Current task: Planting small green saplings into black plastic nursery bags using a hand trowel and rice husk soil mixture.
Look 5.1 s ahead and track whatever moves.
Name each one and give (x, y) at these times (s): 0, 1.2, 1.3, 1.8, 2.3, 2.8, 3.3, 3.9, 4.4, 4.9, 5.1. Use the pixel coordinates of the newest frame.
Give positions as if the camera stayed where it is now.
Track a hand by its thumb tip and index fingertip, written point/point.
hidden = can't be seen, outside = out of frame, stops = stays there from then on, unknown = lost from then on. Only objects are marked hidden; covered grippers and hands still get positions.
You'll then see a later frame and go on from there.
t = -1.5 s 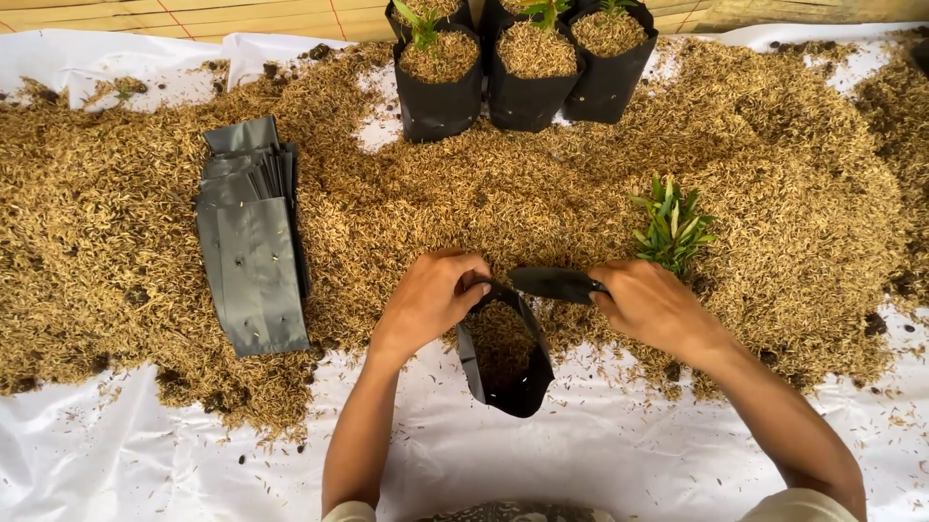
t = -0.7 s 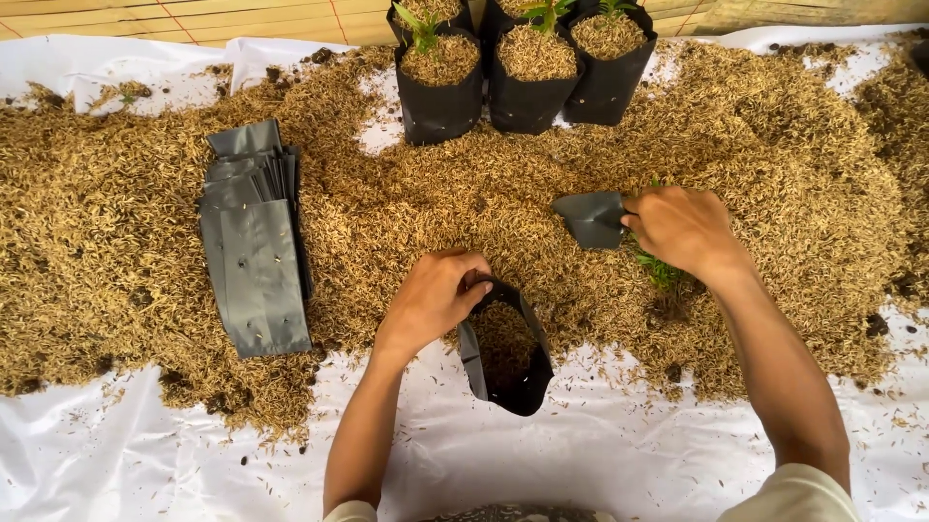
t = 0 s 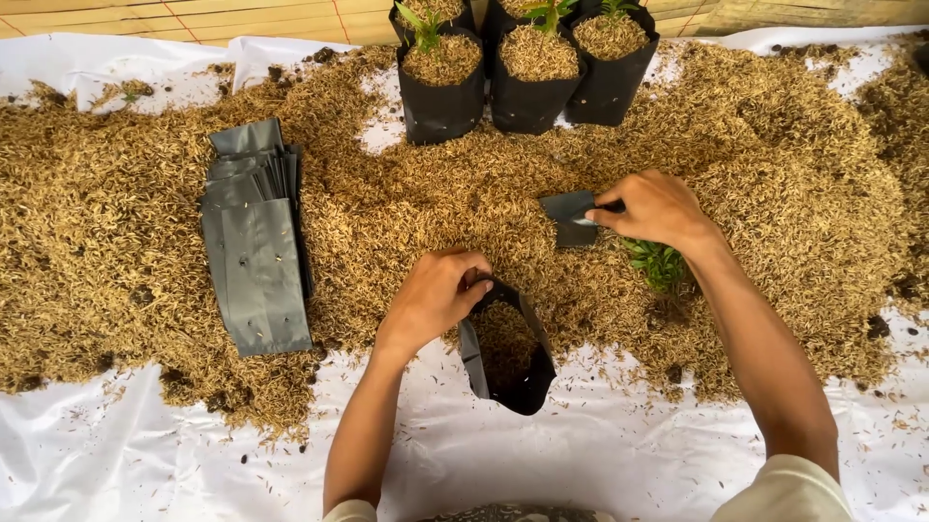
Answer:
dark hand trowel: (576, 219) (568, 294) (568, 283) (621, 192) (577, 188) (561, 206) (555, 208) (581, 277) (574, 276) (590, 236) (613, 269)
right hand: (603, 215)/(605, 207) (601, 275)/(618, 277) (604, 266)/(618, 255) (660, 186)/(668, 174) (597, 180)/(598, 172) (584, 198)/(584, 184) (579, 201)/(578, 192) (605, 266)/(599, 246) (601, 249)/(620, 232) (583, 272)/(576, 235) (574, 291)/(572, 269)

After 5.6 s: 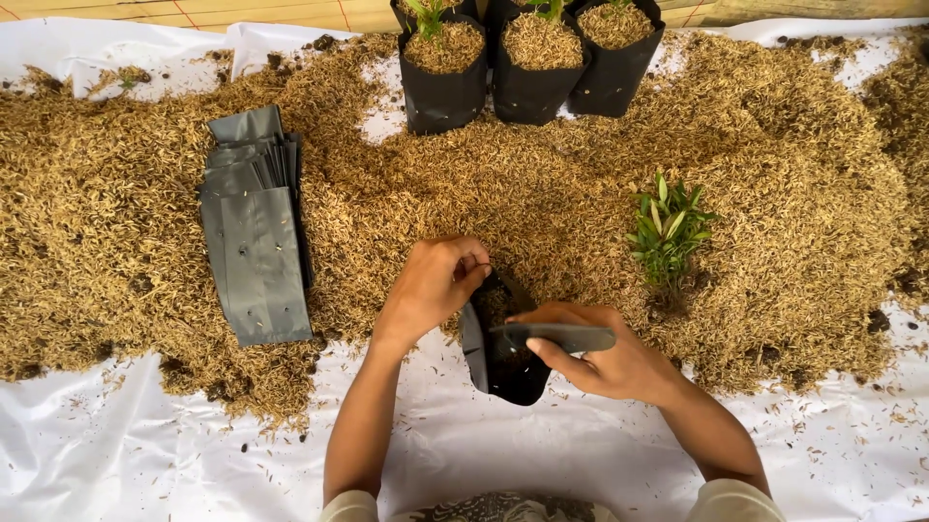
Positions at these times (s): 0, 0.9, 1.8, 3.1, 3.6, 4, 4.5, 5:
dark hand trowel: (552, 338) (558, 338) (552, 329) (538, 354) (549, 337) (548, 341) (551, 338) (569, 340)
left hand: (479, 275)/(486, 267) (463, 295)/(490, 268) (467, 298)/(493, 272) (480, 287)/(496, 274) (477, 288)/(495, 275) (484, 283)/(498, 271) (465, 293)/(489, 268) (474, 287)/(489, 275)
right hand: (536, 344)/(522, 335) (559, 340)/(551, 342) (546, 332)/(541, 324) (535, 349)/(528, 351) (547, 342)/(534, 339) (538, 336)/(533, 332) (529, 332)/(529, 330) (532, 331)/(530, 329)

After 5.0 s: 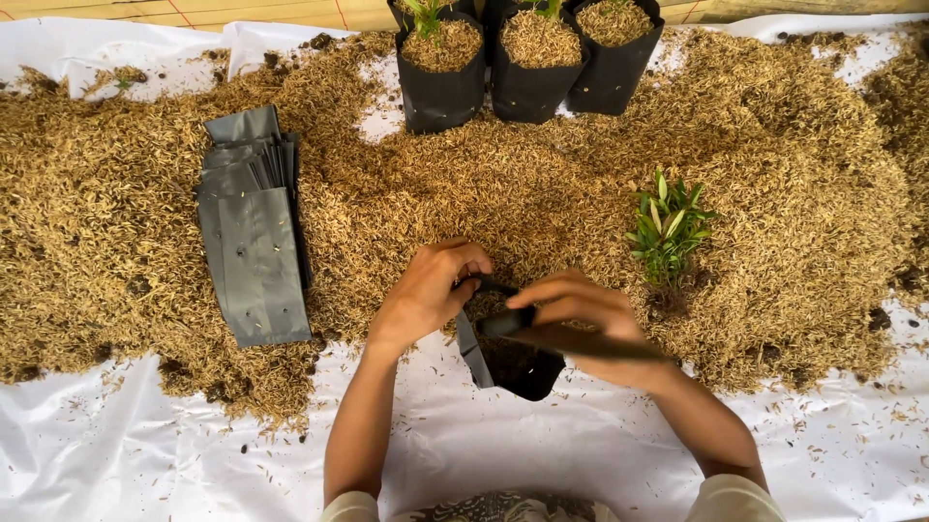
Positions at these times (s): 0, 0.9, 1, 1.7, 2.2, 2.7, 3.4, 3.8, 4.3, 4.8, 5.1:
dark hand trowel: (569, 338) (624, 119) (605, 129) (575, 137) (582, 147) (568, 269) (548, 293) (537, 252) (616, 324) (557, 338) (550, 347)
left hand: (473, 285)/(489, 273) (477, 285)/(487, 280) (476, 286)/(491, 273) (473, 286)/(490, 273) (470, 286)/(484, 268) (469, 320)/(478, 305) (470, 336)/(480, 296) (483, 313)/(473, 299) (464, 308)/(489, 294) stops
right hand: (532, 329)/(529, 327) (651, 122)/(670, 114) (646, 135)/(639, 120) (587, 125)/(599, 142) (599, 136)/(610, 149) (583, 256)/(605, 264) (587, 257)/(609, 264) (590, 236)/(578, 227) (582, 323)/(572, 321) (547, 335)/(532, 329) (553, 346)/(545, 347)

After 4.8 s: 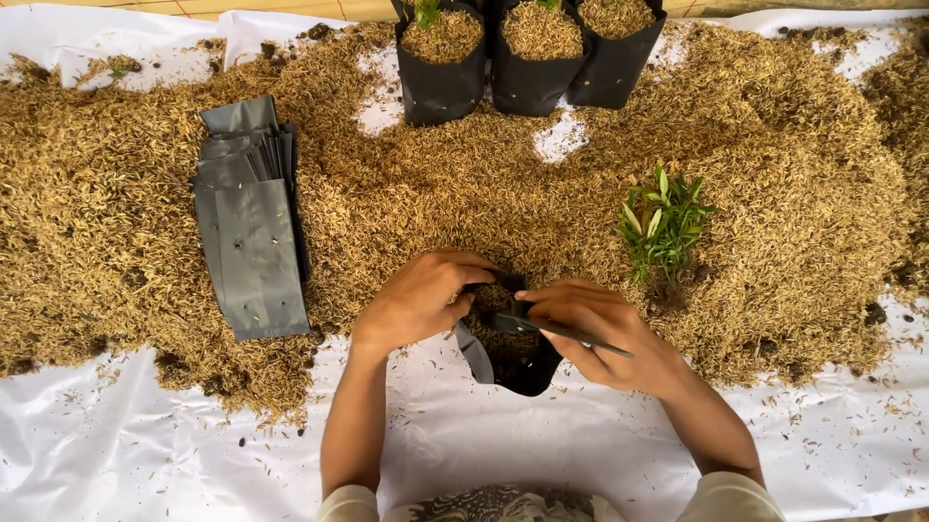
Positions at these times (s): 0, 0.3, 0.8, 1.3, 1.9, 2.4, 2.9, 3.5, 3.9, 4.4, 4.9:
dark hand trowel: (559, 329) (552, 338) (556, 331) (541, 320) (541, 344) (553, 341) (543, 361) (552, 324) (508, 314) (583, 132) (601, 136)
right hand: (549, 327)/(534, 320) (555, 337)/(547, 339) (551, 332)/(548, 331) (533, 321)/(532, 315) (529, 344)/(527, 339) (555, 341)/(545, 342) (532, 353)/(526, 357) (550, 328)/(543, 326) (514, 319)/(509, 307) (621, 156)/(606, 150) (642, 137)/(641, 121)

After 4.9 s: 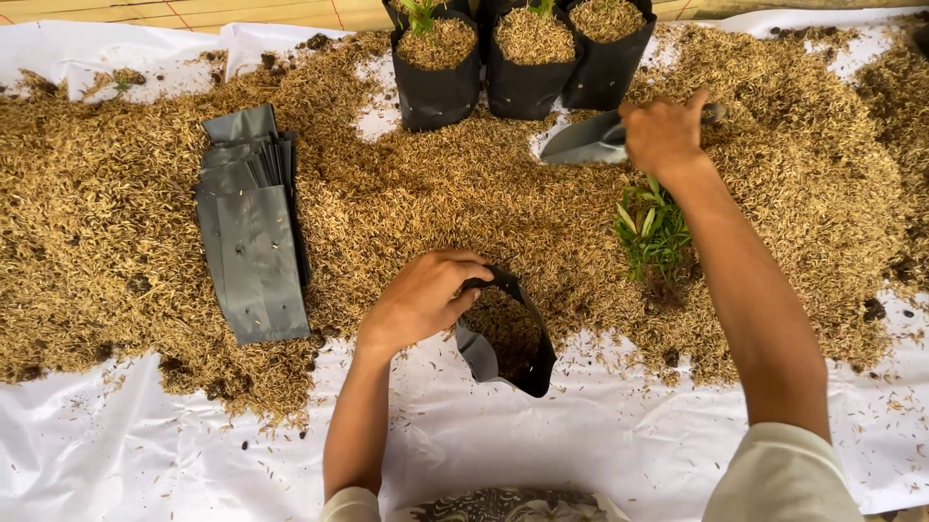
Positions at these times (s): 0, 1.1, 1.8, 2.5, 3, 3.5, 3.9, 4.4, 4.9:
dark hand trowel: (598, 141) (573, 146) (539, 269) (556, 257) (539, 114) (504, 132) (549, 144) (440, 142) (484, 153)
left hand: (463, 293)/(486, 277) (468, 342)/(479, 322) (450, 341)/(468, 333) (464, 331)/(477, 296) (466, 325)/(474, 288) stops
right hand: (638, 141)/(637, 126) (600, 138)/(606, 158) (580, 253)/(568, 242) (590, 226)/(618, 238) (591, 122)/(574, 101) (558, 144)/(538, 125) (590, 140)/(582, 143) (489, 144)/(475, 129) (533, 142)/(525, 138)

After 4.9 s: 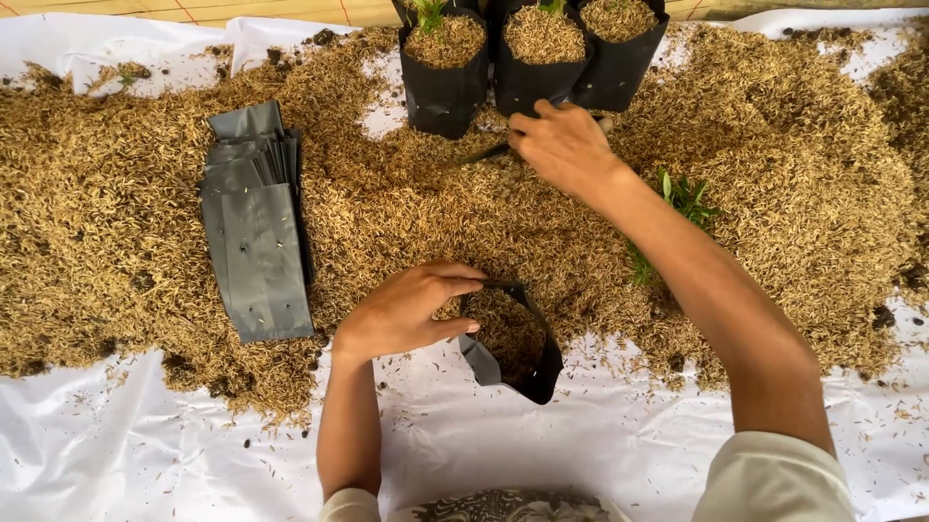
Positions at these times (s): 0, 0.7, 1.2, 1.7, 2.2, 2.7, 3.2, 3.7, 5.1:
dark hand trowel: (491, 152) (437, 130) (472, 156) (533, 111) (533, 141) (566, 116) (562, 133) (617, 131) (572, 147)
right hand: (540, 141)/(532, 137) (496, 150)/(462, 124) (533, 146)/(504, 141) (598, 108)/(564, 89) (608, 137)/(574, 120) (631, 122)/(609, 95) (627, 142)/(607, 124) (677, 128)/(670, 106) (611, 151)/(617, 140)

